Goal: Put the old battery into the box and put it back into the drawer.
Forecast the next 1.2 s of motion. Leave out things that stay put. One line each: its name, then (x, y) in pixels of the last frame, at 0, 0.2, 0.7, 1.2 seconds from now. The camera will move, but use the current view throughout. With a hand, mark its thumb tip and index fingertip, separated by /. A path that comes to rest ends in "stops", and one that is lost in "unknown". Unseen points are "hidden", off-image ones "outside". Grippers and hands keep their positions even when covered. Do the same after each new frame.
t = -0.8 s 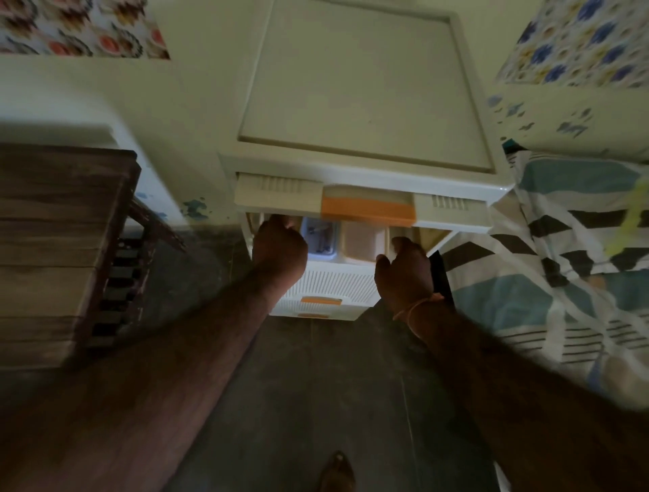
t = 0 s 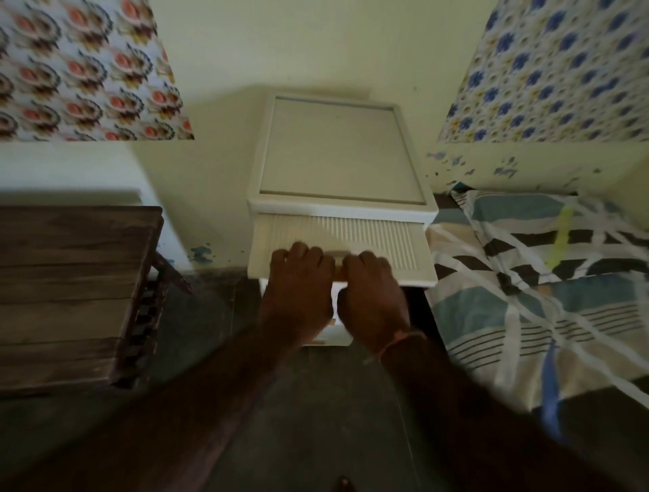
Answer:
white ribbed cabinet door with orange handle: (343, 246) (340, 267) (336, 273) (335, 254)
left hand: (325, 293)/(329, 268) (324, 338)/(318, 316) (316, 373)/(319, 330) (311, 323)/(315, 279)
right hand: (348, 291)/(343, 269) (338, 340)/(339, 311) (335, 361)/(332, 320) (350, 319)/(344, 282)

